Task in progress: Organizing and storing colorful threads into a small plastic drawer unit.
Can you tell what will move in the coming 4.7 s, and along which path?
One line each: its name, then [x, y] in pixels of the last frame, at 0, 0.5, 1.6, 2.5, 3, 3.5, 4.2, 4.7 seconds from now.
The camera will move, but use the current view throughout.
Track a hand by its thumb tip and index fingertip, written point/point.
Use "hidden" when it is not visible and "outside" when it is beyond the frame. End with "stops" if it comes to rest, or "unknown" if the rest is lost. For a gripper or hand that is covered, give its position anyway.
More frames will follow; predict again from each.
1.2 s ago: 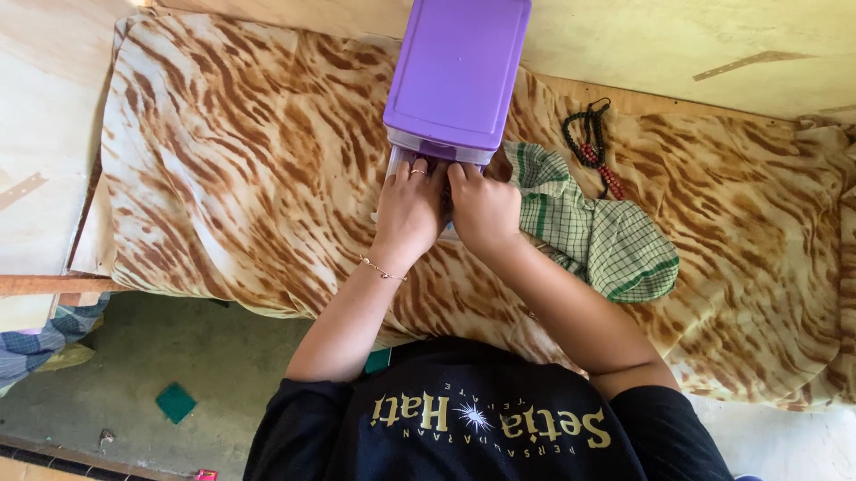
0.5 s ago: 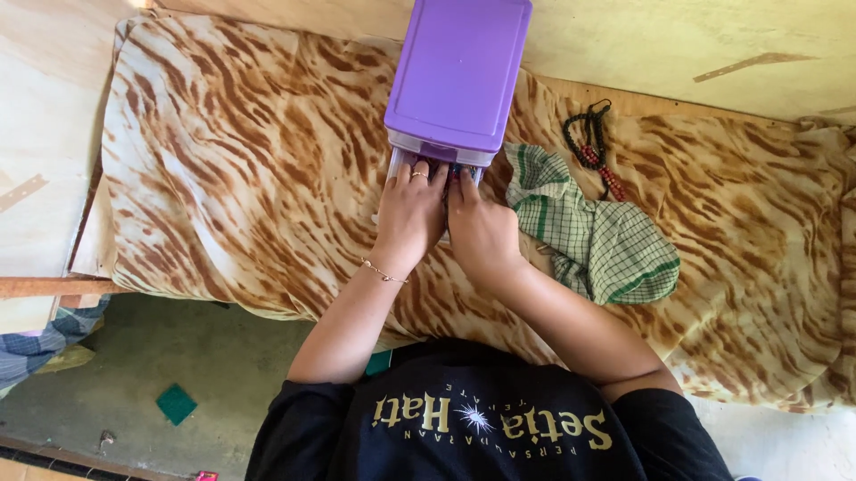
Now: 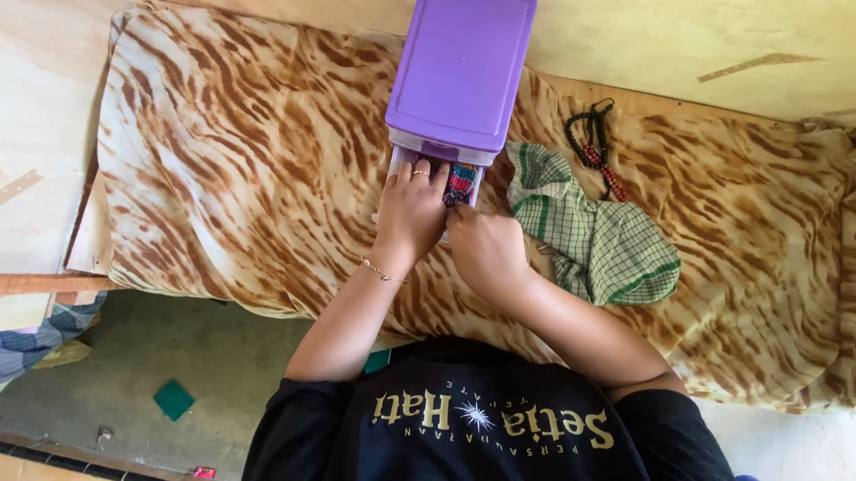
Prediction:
clear plastic drawer: [433, 191] [433, 191] [433, 191] [433, 191] [428, 197] [429, 201] [431, 223] [431, 223]
bunch of colorful threads: [453, 182] [448, 177] [448, 178] [449, 184] [451, 185] [443, 189] [438, 194] [435, 189]
left hand: [440, 199]/[443, 166] [435, 195]/[440, 165] [428, 195]/[438, 167] [433, 204]/[439, 185] [448, 193]/[441, 167] [447, 226]/[438, 183] [409, 205]/[431, 179] [424, 206]/[442, 174]
right hand: [465, 237]/[463, 231] [462, 216]/[461, 168] [457, 218]/[464, 191] [459, 248]/[462, 234] [459, 240]/[462, 229] [463, 263]/[450, 258] [446, 236]/[442, 218] [456, 230]/[457, 202]

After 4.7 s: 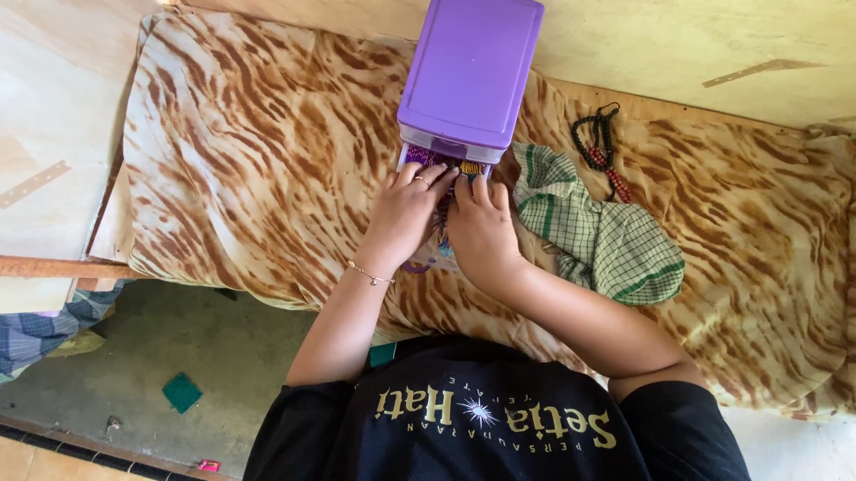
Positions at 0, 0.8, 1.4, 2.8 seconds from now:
left hand: [433, 201]/[451, 170] [440, 192]/[451, 174] [426, 184]/[431, 173] [423, 190]/[434, 174]
right hand: [464, 225]/[465, 198] [458, 215]/[456, 202] [469, 200]/[467, 193] [464, 217]/[466, 208]

